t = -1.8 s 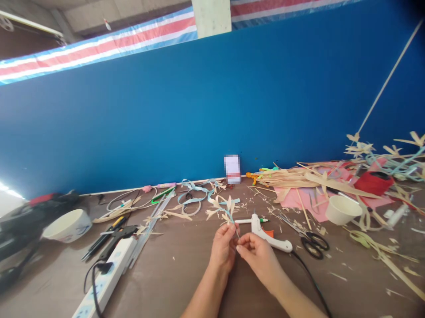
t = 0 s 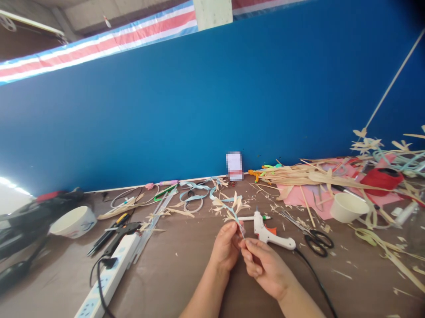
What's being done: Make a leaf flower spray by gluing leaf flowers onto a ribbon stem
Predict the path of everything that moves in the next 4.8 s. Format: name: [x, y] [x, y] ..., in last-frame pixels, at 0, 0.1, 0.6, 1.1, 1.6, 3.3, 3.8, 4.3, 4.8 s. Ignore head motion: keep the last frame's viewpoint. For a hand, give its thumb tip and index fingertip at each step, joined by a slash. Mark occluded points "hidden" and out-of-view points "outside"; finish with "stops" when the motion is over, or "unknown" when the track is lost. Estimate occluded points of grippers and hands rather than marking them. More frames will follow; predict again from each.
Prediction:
leaf flower spray with blue ribbon stem: [232, 212] [231, 212] [232, 214] [236, 216] [236, 214] [201, 216] [192, 216] [226, 221] [256, 233]
left hand: [237, 223]/[241, 226] [238, 224]/[240, 229] [239, 225]/[242, 227] [238, 222]/[242, 224] [238, 223]/[243, 229] [199, 229]/[201, 235] [182, 230]/[186, 232] [224, 241]/[225, 247] [243, 256]/[250, 263]

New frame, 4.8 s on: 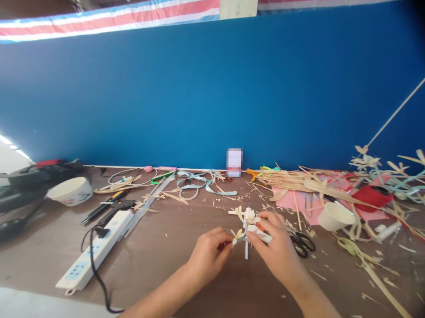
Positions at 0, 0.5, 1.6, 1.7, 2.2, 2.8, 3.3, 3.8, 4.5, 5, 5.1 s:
leaf flower spray with blue ribbon stem: [245, 225] [249, 231] [253, 246] [253, 247] [252, 251] [247, 244] [228, 203] [232, 203] [231, 212] stops
left hand: [230, 244]/[235, 251] [235, 246]/[241, 254] [241, 264]/[245, 272] [242, 266]/[245, 274] [244, 269]/[246, 276] [240, 262]/[240, 268] [231, 219]/[229, 221] [235, 216]/[235, 218] [235, 231]/[234, 228] [229, 224]/[230, 225] [232, 227]/[232, 230]
right hand: [251, 230]/[249, 230] [254, 233]/[251, 229] [253, 246]/[255, 242] [254, 247]/[255, 242] [255, 249]/[256, 244] [250, 243]/[251, 241] [265, 210]/[265, 201] [235, 233]/[233, 235] [228, 240]/[229, 246] [242, 223]/[241, 217] [240, 222]/[239, 212]

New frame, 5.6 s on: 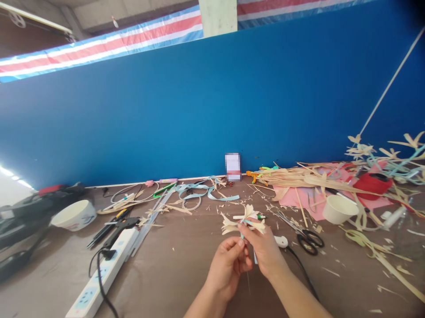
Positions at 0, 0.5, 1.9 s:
leaf flower spray with blue ribbon stem: [242, 223] [242, 225] [218, 210]
left hand: [245, 240]/[245, 245] [243, 245]/[246, 248] [222, 228]/[223, 226]
right hand: [238, 223]/[239, 226] [237, 227]/[242, 236] [236, 261]/[233, 256]

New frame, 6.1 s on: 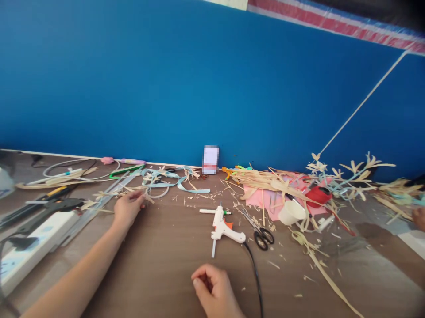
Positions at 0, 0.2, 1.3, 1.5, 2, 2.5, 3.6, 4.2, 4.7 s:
long dried leaf strip: [329, 281] [329, 281] [329, 281] [329, 281] [329, 281] [329, 281] [335, 261] [226, 243] [223, 250]
right hand: [196, 280]/[191, 283] [196, 279]/[191, 282] [196, 270]/[194, 276] [198, 276]/[194, 280] [197, 281]/[190, 284] unknown

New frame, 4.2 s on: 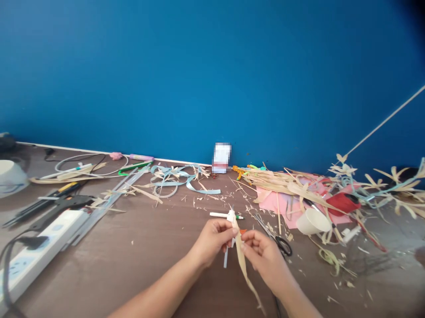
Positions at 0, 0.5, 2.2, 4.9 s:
long dried leaf strip: [241, 256] [237, 264] [239, 258] [247, 247]
left hand: [241, 229]/[240, 235] [240, 236]/[237, 245] [230, 222]/[231, 234] [235, 232]/[235, 240]
right hand: [240, 242]/[241, 242] [238, 237]/[240, 240] [304, 297]/[297, 267] unknown

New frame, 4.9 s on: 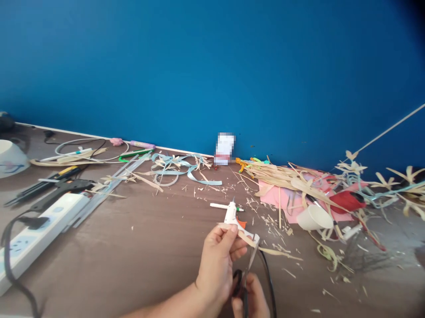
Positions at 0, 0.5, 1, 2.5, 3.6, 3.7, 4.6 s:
long dried leaf strip: [247, 239] [259, 249] [257, 237] [237, 178] [234, 182] stops
black-handled scissors: hidden hidden [290, 280] [248, 199] [253, 203] stops
left hand: [236, 225]/[235, 232] [255, 237]/[254, 243] [261, 229]/[258, 236] [236, 176]/[235, 178] [237, 185]/[237, 189] [235, 185]/[237, 189] [238, 183]/[237, 188]

